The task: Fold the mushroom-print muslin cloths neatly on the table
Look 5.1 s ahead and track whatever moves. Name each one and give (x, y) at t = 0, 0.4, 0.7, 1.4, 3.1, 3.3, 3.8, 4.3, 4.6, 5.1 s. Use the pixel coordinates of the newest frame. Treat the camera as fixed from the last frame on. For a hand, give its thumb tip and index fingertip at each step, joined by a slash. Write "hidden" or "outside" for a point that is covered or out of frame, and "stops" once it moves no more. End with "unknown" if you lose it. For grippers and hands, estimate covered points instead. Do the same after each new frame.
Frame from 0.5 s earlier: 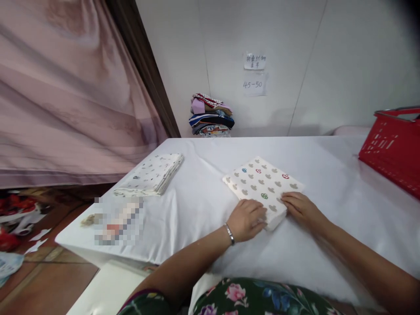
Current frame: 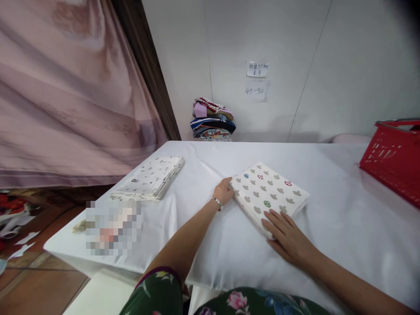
folded white mushroom-print muslin cloth: (268, 196) (268, 194) (269, 195) (268, 191) (268, 191) (269, 191) (272, 187) (270, 174) (274, 125) (254, 182)
left hand: (230, 191)/(231, 178) (230, 204)/(234, 197) (236, 209)/(242, 199) (261, 200)/(256, 189) (250, 170)/(242, 169) (253, 166)/(252, 170) (261, 165)/(263, 160) (250, 156)/(252, 149) (238, 141)/(235, 127) (226, 202)/(233, 196)
right hand: (271, 239)/(260, 223) (303, 228)/(289, 216) (308, 231)/(293, 217) (276, 223)/(270, 202) (289, 179)/(299, 174) (288, 177)/(297, 173) (295, 177)/(289, 167) (296, 164)/(297, 148) (301, 146)/(320, 115) (285, 205)/(277, 191)

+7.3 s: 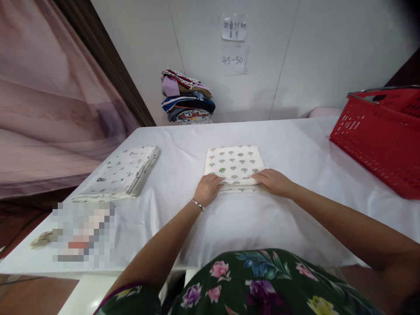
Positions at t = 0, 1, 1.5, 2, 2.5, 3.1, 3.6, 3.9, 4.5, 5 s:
left hand: (222, 184)/(224, 179) (234, 186)/(234, 186) (250, 183)/(251, 185) (256, 183)/(256, 183) (256, 184)/(256, 185) (218, 182)/(222, 183) (214, 185)/(220, 185) (216, 187)/(221, 186) (225, 185)/(227, 186) (224, 182)/(227, 184)
right hand: (262, 181)/(251, 179) (259, 178)/(251, 177) (263, 180)/(251, 179) (262, 178)/(251, 173) (263, 185)/(253, 172) (249, 185)/(241, 175) (246, 177)/(240, 176) (245, 177)/(239, 176) (247, 178)/(240, 172) (248, 183)/(246, 185)

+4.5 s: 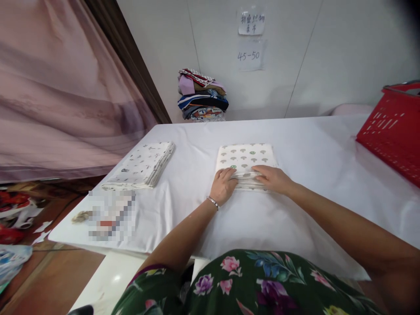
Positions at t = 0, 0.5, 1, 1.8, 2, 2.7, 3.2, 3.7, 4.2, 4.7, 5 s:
left hand: (236, 182)/(238, 183) (235, 179)/(238, 181) (238, 183)/(239, 184) (241, 182)/(241, 185) (243, 181)/(242, 184) (242, 184)/(243, 185) (239, 184)/(242, 182) (240, 186)/(242, 186) (239, 185)/(240, 185) (244, 188)/(245, 188) (244, 184)/(245, 187)
right hand: (258, 176)/(251, 170) (260, 181)/(258, 184) (258, 181)/(258, 186) (258, 180)/(257, 184) (257, 181)/(256, 183) (256, 185)/(256, 185) (259, 182)/(258, 187) (260, 186)/(258, 189) (258, 183)/(257, 185) stops

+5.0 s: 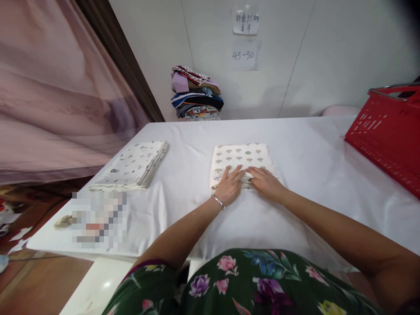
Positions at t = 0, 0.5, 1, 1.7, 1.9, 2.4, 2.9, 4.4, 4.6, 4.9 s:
left hand: (240, 184)/(241, 186) (240, 186)/(241, 187) (218, 183)/(218, 180) (213, 177)/(218, 176) (214, 177)/(218, 176) (217, 181)/(220, 180) (217, 182)/(221, 179) unknown
right hand: (254, 182)/(251, 185) (246, 183)/(243, 183) (241, 185)/(241, 187) (226, 187)/(224, 189) (226, 188)/(222, 191) (226, 191)/(224, 193) (226, 192)/(223, 194) (225, 195)/(222, 198) stops

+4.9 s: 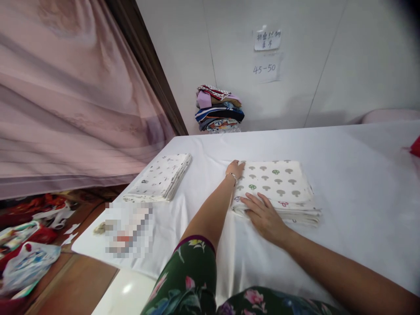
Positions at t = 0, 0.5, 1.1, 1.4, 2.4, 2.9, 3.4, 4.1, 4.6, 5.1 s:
left hand: (245, 163)/(240, 162) (240, 189)/(242, 187) (254, 212)/(258, 204) (246, 209)/(262, 203) (287, 212)/(292, 209) (295, 217)/(297, 218) (293, 220)/(295, 220) (296, 225)/(298, 225) (258, 218)/(261, 205) (253, 214)/(255, 206)
right hand: (252, 214)/(247, 216) (253, 216)/(248, 216) (304, 212)/(294, 207) (305, 211)/(294, 207) (308, 199)/(298, 194) (313, 191)/(309, 184) (296, 167)/(297, 163) (296, 167)/(297, 167) (309, 228)/(294, 214) (314, 224)/(301, 214)

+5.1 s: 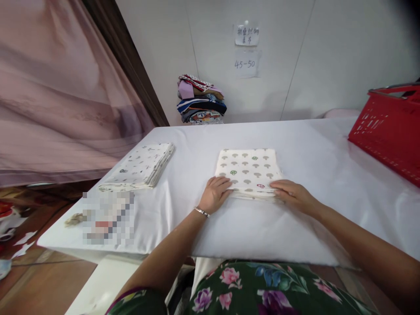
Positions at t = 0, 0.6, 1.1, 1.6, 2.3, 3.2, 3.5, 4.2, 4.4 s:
folded white mushroom-print muslin cloth: (248, 172) (247, 171) (247, 171) (248, 172) (249, 170) (249, 173) (236, 162) (239, 167) (239, 168)
left hand: (231, 191)/(233, 184) (235, 191)/(240, 187) (245, 191)/(245, 188) (239, 192)/(242, 188) (236, 184)/(236, 176) (225, 171)/(220, 167) (215, 152)/(214, 143) (218, 165)/(209, 155) (218, 165)/(212, 155)
right hand: (277, 193)/(269, 187) (275, 188)/(268, 191) (272, 193)/(267, 191) (271, 195)/(263, 189) (261, 201)/(248, 190) (271, 171)/(272, 161) (265, 180)/(261, 176) (262, 171)/(261, 164) (267, 179)/(265, 174)

